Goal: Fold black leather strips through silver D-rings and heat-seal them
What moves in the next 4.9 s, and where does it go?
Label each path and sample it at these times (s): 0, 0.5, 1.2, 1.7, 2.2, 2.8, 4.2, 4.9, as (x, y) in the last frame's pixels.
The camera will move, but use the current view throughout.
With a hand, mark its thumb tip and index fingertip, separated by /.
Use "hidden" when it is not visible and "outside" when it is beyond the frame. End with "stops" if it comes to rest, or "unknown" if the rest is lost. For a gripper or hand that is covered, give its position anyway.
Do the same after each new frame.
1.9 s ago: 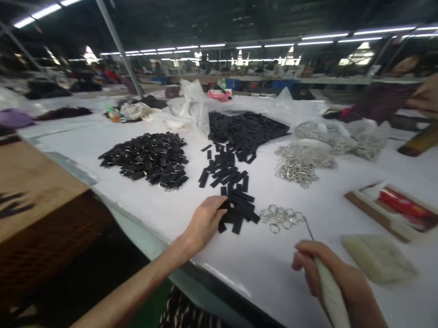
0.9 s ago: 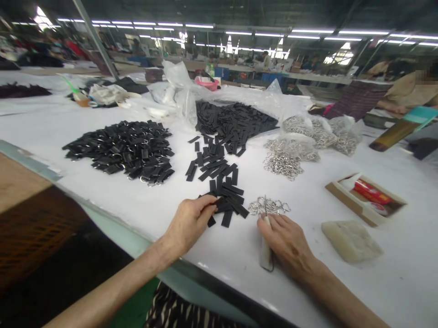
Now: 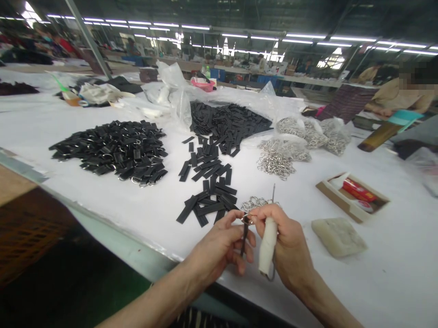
awl-like tool with white wrapped handle: (269, 241) (263, 246) (268, 239) (284, 230) (262, 267) (271, 250) (269, 235) (268, 236)
black leather strip: (244, 237) (241, 233) (246, 229) (245, 236) (244, 228) (247, 222) stops
silver D-ring: (247, 219) (245, 222) (252, 225) (245, 233) (244, 225) (248, 233) hidden hidden
left hand: (252, 228)/(253, 222) (251, 233)/(256, 234) (242, 232)/(253, 227) (248, 236)/(251, 215) (250, 231)/(247, 221) (250, 220)/(247, 225) (250, 227)/(256, 228) (253, 229)/(253, 232)
right hand: (257, 224)/(256, 227) (258, 229)/(255, 234) (264, 229)/(264, 234) (266, 219)/(270, 225) (256, 245)/(245, 255) (257, 229)/(260, 229) (255, 223)/(259, 222) (255, 223)/(257, 224)

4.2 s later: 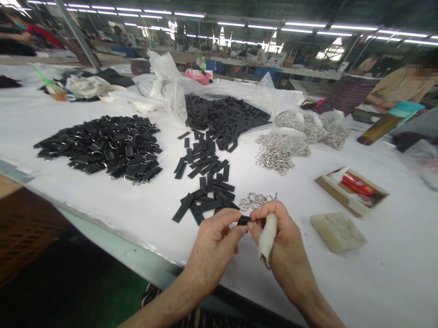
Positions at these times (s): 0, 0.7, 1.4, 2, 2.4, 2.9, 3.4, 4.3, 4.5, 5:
awl-like tool with white wrapped handle: (268, 233) (267, 234) (266, 234) (297, 244) outside outside (402, 234) (435, 247) outside (403, 246)
black leather strip: (244, 220) (243, 221) (243, 221) (240, 226) (253, 229) (308, 231) (326, 227) (313, 223) stops
silver D-ring: hidden hidden hidden (241, 235) (254, 239) (311, 241) (328, 236) (315, 232) stops
left hand: (248, 226)/(254, 226) (251, 228)/(251, 231) (251, 227)/(251, 230) (246, 225)/(247, 231) (262, 229)/(260, 233) (322, 232)/(310, 235) (341, 231)/(330, 235) (323, 226)/(320, 231) stops
right hand: (253, 221)/(257, 220) (253, 221)/(255, 222) (252, 222)/(255, 223) (268, 228)/(277, 230) (393, 231)/(378, 237) (394, 226)/(404, 247) (367, 224)/(376, 237) (383, 226)/(391, 245) (402, 231)/(407, 251) (380, 226)/(374, 239)

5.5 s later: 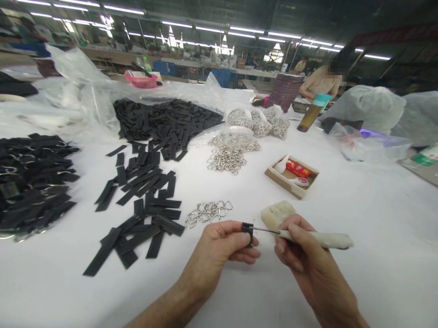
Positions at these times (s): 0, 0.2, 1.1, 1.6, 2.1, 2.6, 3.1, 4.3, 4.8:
awl-like tool with white wrapped handle: (309, 239) (306, 238) (301, 236) (338, 239) (314, 280) (260, 272) (247, 270) (246, 277) (215, 247)
black leather strip: (247, 233) (247, 232) (244, 231) (240, 234) (236, 236) (226, 239) (218, 243) hidden hidden
black leather strip: hidden hidden hidden hidden hidden hidden hidden (112, 247) (118, 236)
left hand: (254, 235)/(258, 237) (254, 234)/(257, 236) (250, 231)/(254, 236) (245, 233)/(249, 240) (240, 235)/(244, 242) (231, 244)/(237, 250) (221, 248)/(222, 261) (100, 267)/(109, 255) (87, 257)/(103, 258)
right hand: (289, 223)/(286, 233) (286, 221)/(284, 232) (278, 223)/(278, 238) (302, 223)/(302, 234) (274, 239)/(273, 235) (238, 244)/(240, 243) (229, 245)/(230, 248) (221, 261)/(229, 258) (208, 234)/(203, 240)

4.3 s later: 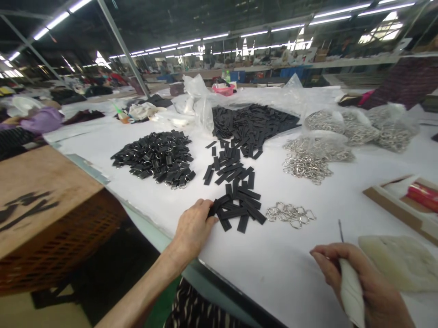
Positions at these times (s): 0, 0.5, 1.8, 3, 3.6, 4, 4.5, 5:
awl-like tool with white wrapped handle: (350, 285) (304, 240) (298, 264) (314, 255) (319, 248) (325, 243) (311, 279) (324, 286)
black leather strip: (218, 206) (221, 200) (269, 222) (285, 243) (283, 237) (287, 240) (283, 230) (285, 229)
silver D-ring: hidden hidden (289, 232) (285, 227) (290, 230) (292, 233) (282, 227) (288, 241)
left hand: (213, 216)/(215, 211) (209, 206)/(212, 211) (275, 222)/(274, 222) (291, 238)/(296, 236) (287, 241)/(297, 247) (287, 242)/(295, 239) (290, 236)/(290, 223) (293, 232)/(289, 233)
right hand: (315, 256)/(322, 258) (297, 226)/(290, 230) (294, 243)/(286, 249) (294, 233)/(295, 237) (301, 229)/(303, 235) (304, 229)/(309, 236) (306, 255)/(297, 268) (302, 251)/(303, 257)

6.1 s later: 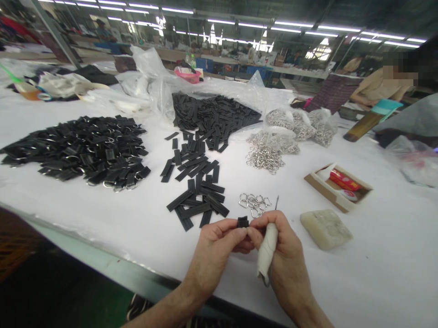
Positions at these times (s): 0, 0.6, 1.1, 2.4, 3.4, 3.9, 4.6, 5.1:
awl-like tool with white wrapped handle: (268, 247) (268, 246) (273, 240) (269, 242) outside (418, 245) (391, 228) (416, 241)
black leather strip: (243, 222) (243, 226) (247, 226) (246, 225) (259, 229) (300, 231) (307, 229) (307, 228)
silver D-ring: hidden (248, 236) (249, 236) hidden hidden (303, 242) (310, 239) (311, 237)
left hand: (248, 229)/(252, 236) (248, 230)/(254, 237) (251, 234)/(261, 233) (254, 231)/(257, 236) (268, 227)/(268, 236) (308, 231)/(307, 238) (318, 232)/(313, 237) (323, 230)/(311, 233)
right hand: (251, 225)/(256, 230) (253, 227)/(255, 229) (254, 224)/(259, 229) (254, 226)/(258, 229) (397, 227)/(386, 237) (366, 225)/(376, 243) (356, 223)/(362, 233) (362, 225)/(368, 234)

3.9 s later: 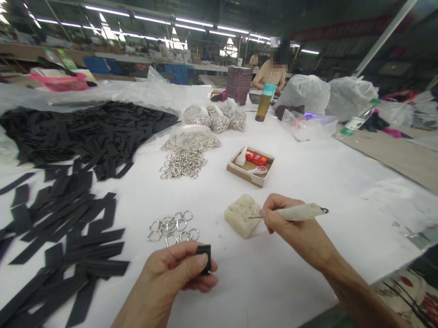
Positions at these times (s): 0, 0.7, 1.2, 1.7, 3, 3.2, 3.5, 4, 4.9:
awl-like tool with white wrapped handle: (293, 213) (278, 204) (293, 208) (290, 210) (283, 212) (288, 210) (302, 210) (293, 212) (309, 221)
black leather strip: (204, 258) (213, 249) (211, 249) (210, 251) (221, 253) (235, 256) (235, 252) stops
silver D-ring: (207, 272) (215, 262) (213, 261) (212, 263) hidden hidden hidden hidden hidden
left hand: (211, 253)/(214, 261) (222, 247)/(222, 253) (223, 244)/(219, 251) (218, 247)/(218, 254) (218, 254)/(228, 256) (217, 252)/(228, 262) (214, 249)/(224, 262) stops
right hand: (261, 212)/(271, 226) (257, 212)/(263, 220) (262, 211)/(267, 218) (263, 213)/(268, 222) (259, 214)/(264, 224) (262, 213)/(269, 222) (266, 211)/(275, 223) (262, 212)/(272, 224) (273, 222)/(279, 229)

